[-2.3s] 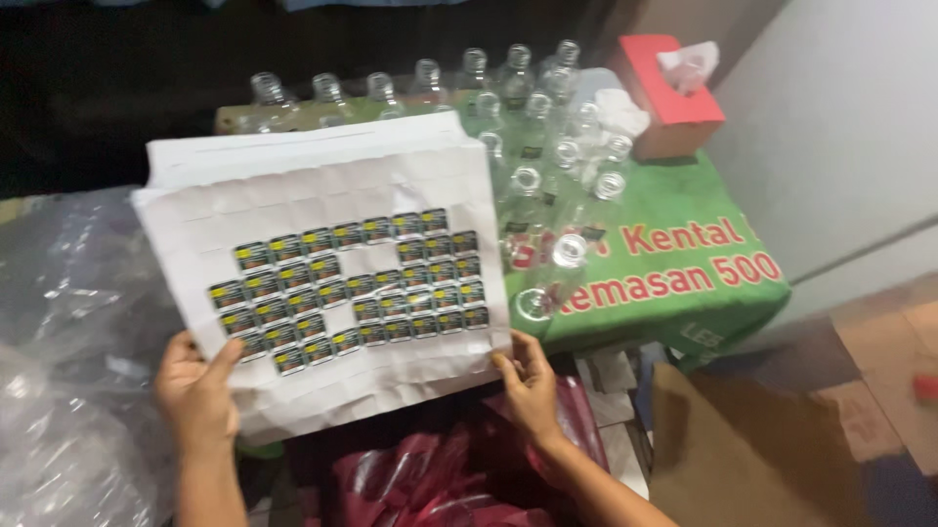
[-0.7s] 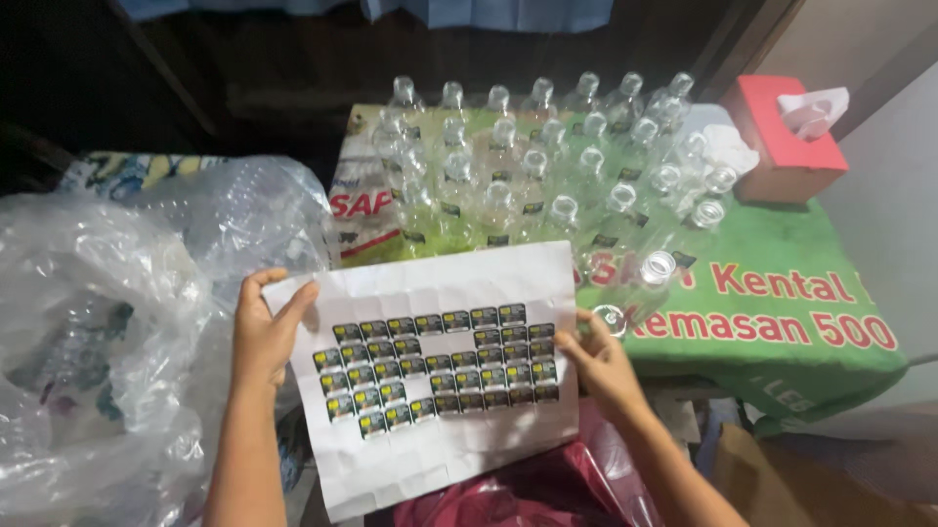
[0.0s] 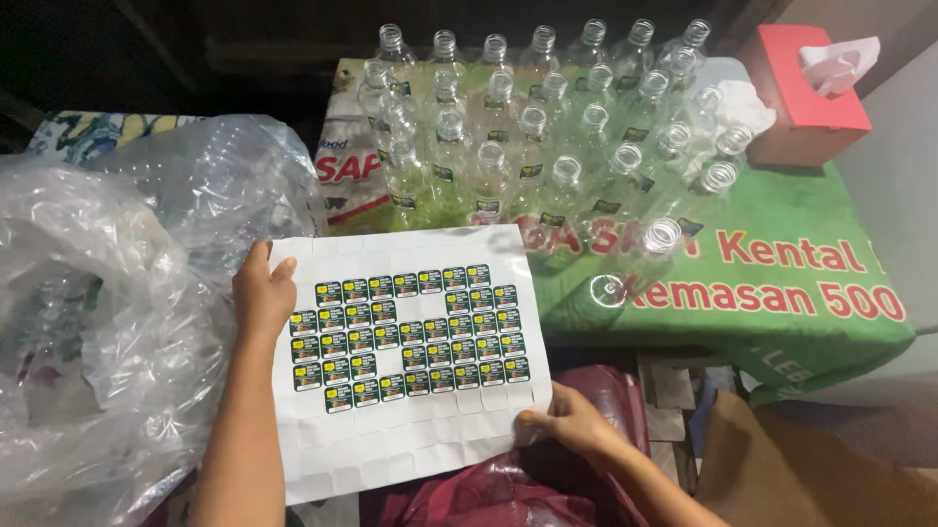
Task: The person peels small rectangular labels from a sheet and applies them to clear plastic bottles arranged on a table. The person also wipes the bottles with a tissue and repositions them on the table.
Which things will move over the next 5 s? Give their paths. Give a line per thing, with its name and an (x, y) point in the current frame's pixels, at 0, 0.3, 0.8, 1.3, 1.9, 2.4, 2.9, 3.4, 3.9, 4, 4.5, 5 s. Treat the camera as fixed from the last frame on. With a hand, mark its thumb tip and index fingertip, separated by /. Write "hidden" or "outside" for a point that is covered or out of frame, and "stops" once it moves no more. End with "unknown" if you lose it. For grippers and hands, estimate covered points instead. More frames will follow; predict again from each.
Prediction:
white sheet of labels: (410, 359) (431, 365) (448, 384) stops
small black and yellow label: (429, 281) (444, 273) (470, 319) stops
left hand: (292, 258)/(271, 236) (307, 267)/(290, 247) (364, 302)/(358, 269) (512, 313)/(516, 298) (510, 313)/(522, 301) (509, 315)/(517, 303) (493, 318)/(507, 298) stops
right hand: (519, 412)/(515, 379) (566, 400)/(574, 351) (545, 368)/(543, 340) (533, 330)/(534, 305) (534, 321)/(532, 303) (537, 320)/(532, 305) (526, 319)/(523, 303) (527, 319)/(520, 305) (525, 318)/(519, 304) (525, 320)/(519, 304) (527, 319)/(518, 305) (522, 313)/(517, 310)

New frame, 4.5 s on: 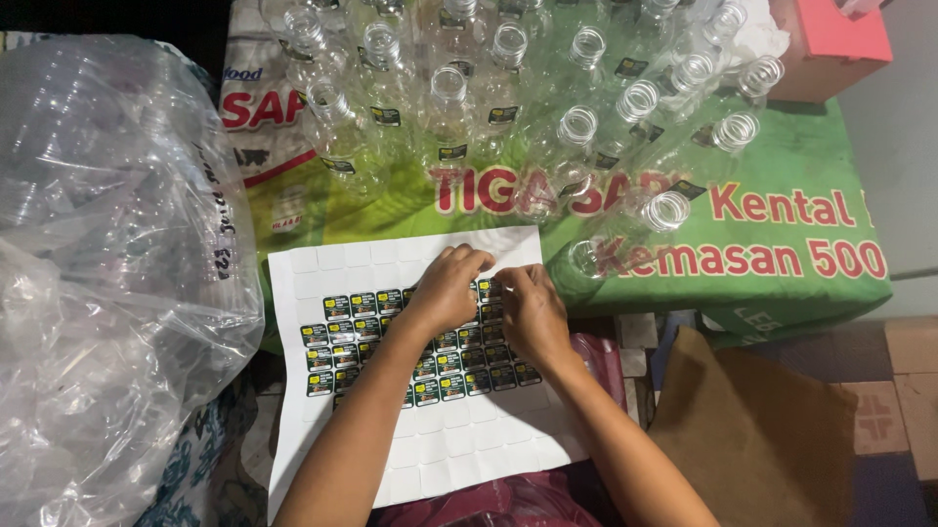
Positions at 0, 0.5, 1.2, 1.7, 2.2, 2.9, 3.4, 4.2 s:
left hand: (466, 291)/(488, 264) (465, 292)/(486, 264) (465, 292)/(488, 264) (462, 289)/(485, 264) (437, 287)/(451, 262) (425, 284)/(448, 260) (424, 282)/(448, 260) (440, 287)/(451, 262)
right hand: (509, 293)/(499, 278) (504, 283)/(498, 279) (511, 288)/(503, 273) (506, 288)/(501, 275) (483, 287)/(467, 276) (472, 300)/(451, 281) (473, 292)/(456, 282) (467, 288)/(451, 286)

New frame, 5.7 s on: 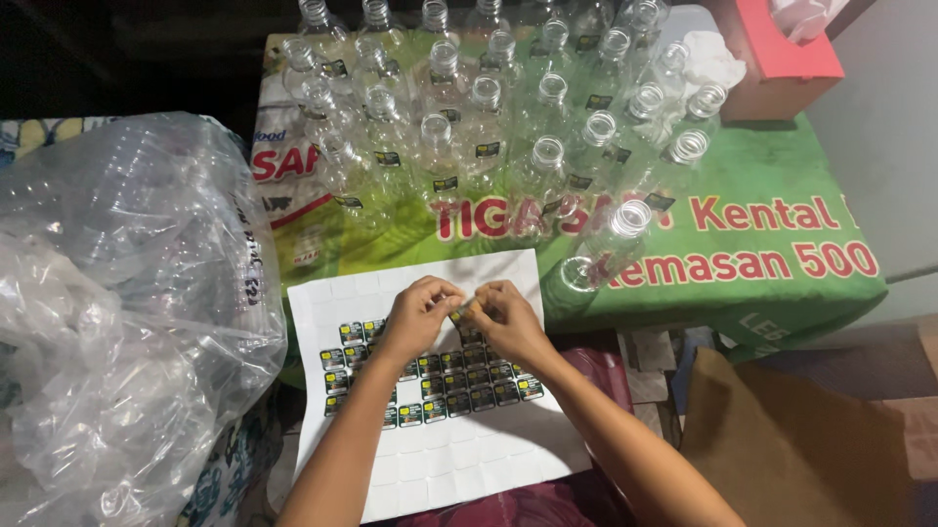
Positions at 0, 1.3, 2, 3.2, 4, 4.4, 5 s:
small black and yellow label: (459, 310) (499, 375) (503, 380) (571, 342) (705, 331) (684, 320) (604, 276)
clear plastic bottle: (602, 249) (602, 249) (602, 249) (602, 249) (597, 251) (557, 325) (538, 381)
left hand: (458, 299)/(458, 291) (484, 391)/(497, 372) (482, 387)/(497, 372) (554, 361)/(564, 341) (622, 277)/(573, 219) (551, 340)/(544, 292) (528, 383)/(518, 333)
right hand: (468, 313)/(474, 312) (517, 407)/(510, 396) (529, 400)/(521, 394) (590, 360)/(599, 348) (703, 358)/(716, 351) (684, 357)/(693, 326) (556, 357)/(608, 293)

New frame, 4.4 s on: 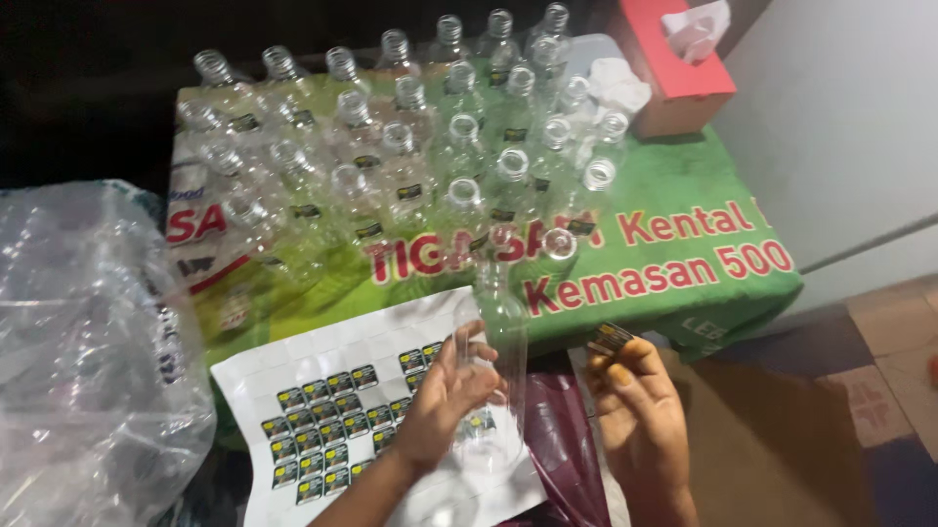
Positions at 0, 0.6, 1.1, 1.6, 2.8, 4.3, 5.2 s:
small black and yellow label: (610, 340) (524, 310) (516, 325) (517, 380) (459, 430) stops
clear plastic bottle: (495, 359) (475, 422) (459, 441) (451, 443) (438, 435) (433, 434) (445, 439)
left hand: (489, 377)/(481, 326) (471, 424)/(460, 371) (451, 424)/(462, 371) (433, 412)/(447, 361) (437, 420)/(427, 355) (432, 419)/(418, 355) (431, 416)/(433, 359)
right hand: (616, 376)/(621, 343) (493, 396)/(537, 322) (477, 441)/(527, 338) (541, 401)/(539, 383) (493, 428)/(490, 432) (506, 422)/(484, 426) (488, 414)/(494, 378)

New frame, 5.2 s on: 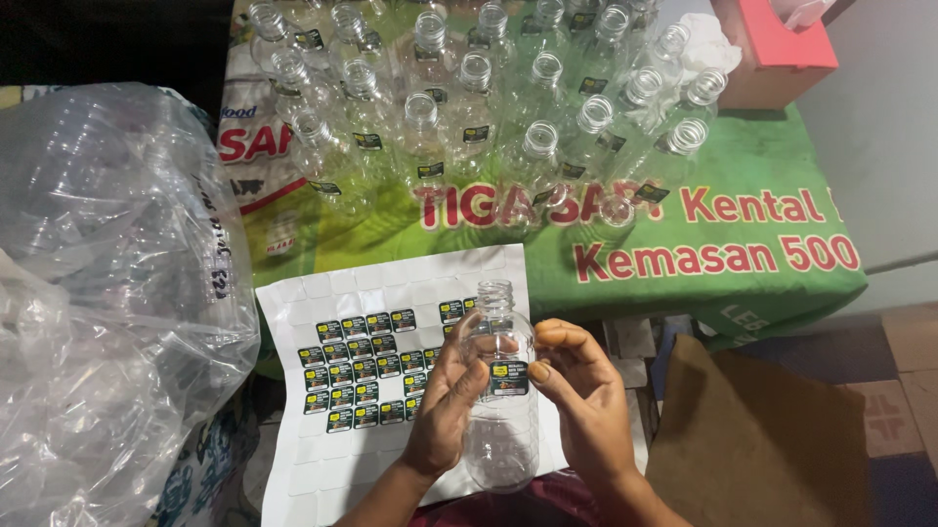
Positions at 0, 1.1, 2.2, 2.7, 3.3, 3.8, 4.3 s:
small black and yellow label: (507, 378) (509, 357) (719, 198) (728, 159) (721, 150) (726, 137) (726, 137)
clear plastic bottle: (498, 388) (498, 368) (710, 197) (715, 157) (709, 148) (724, 129) (724, 129)
left hand: (478, 364)/(482, 310) (478, 348)/(474, 284) (613, 286)/(611, 242) (615, 288)/(613, 243) (615, 289)/(614, 244) (606, 289)/(608, 249) (590, 311)/(585, 266)
right hand: (534, 372)/(544, 338) (511, 418)/(535, 319) (668, 215)/(736, 192) (679, 178)/(737, 154) (672, 180)/(736, 154) (637, 249)/(681, 224) (593, 208)/(656, 186)

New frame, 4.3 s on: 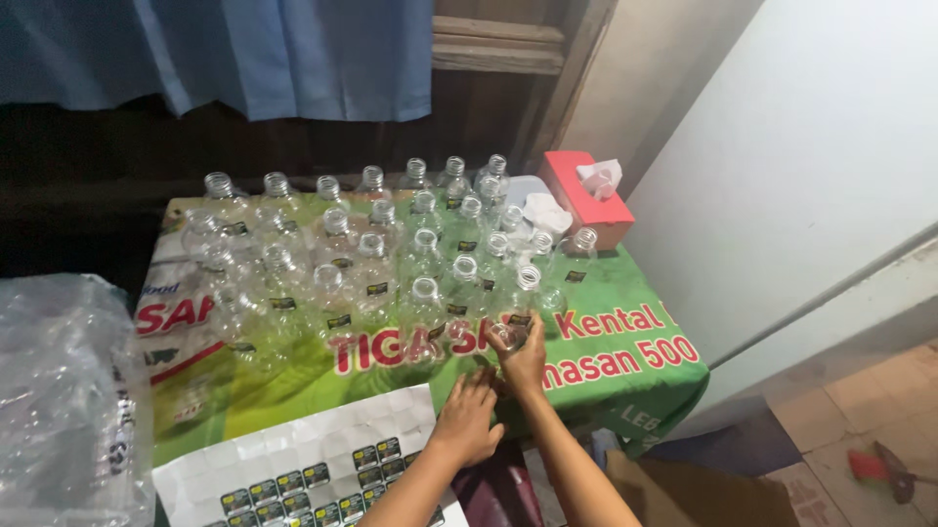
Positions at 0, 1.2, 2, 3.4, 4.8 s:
clear plastic bottle: (517, 312) (601, 305) (589, 279) (572, 264) (569, 267)
left hand: (502, 430)/(491, 387) (547, 359)/(528, 314) (553, 341)/(539, 301) (558, 339)/(542, 293) (437, 350)/(381, 315)
right hand: (487, 335)/(533, 311) (567, 332)/(602, 310) (559, 306)/(591, 283) (545, 295)/(578, 277) (437, 337)/(475, 307)

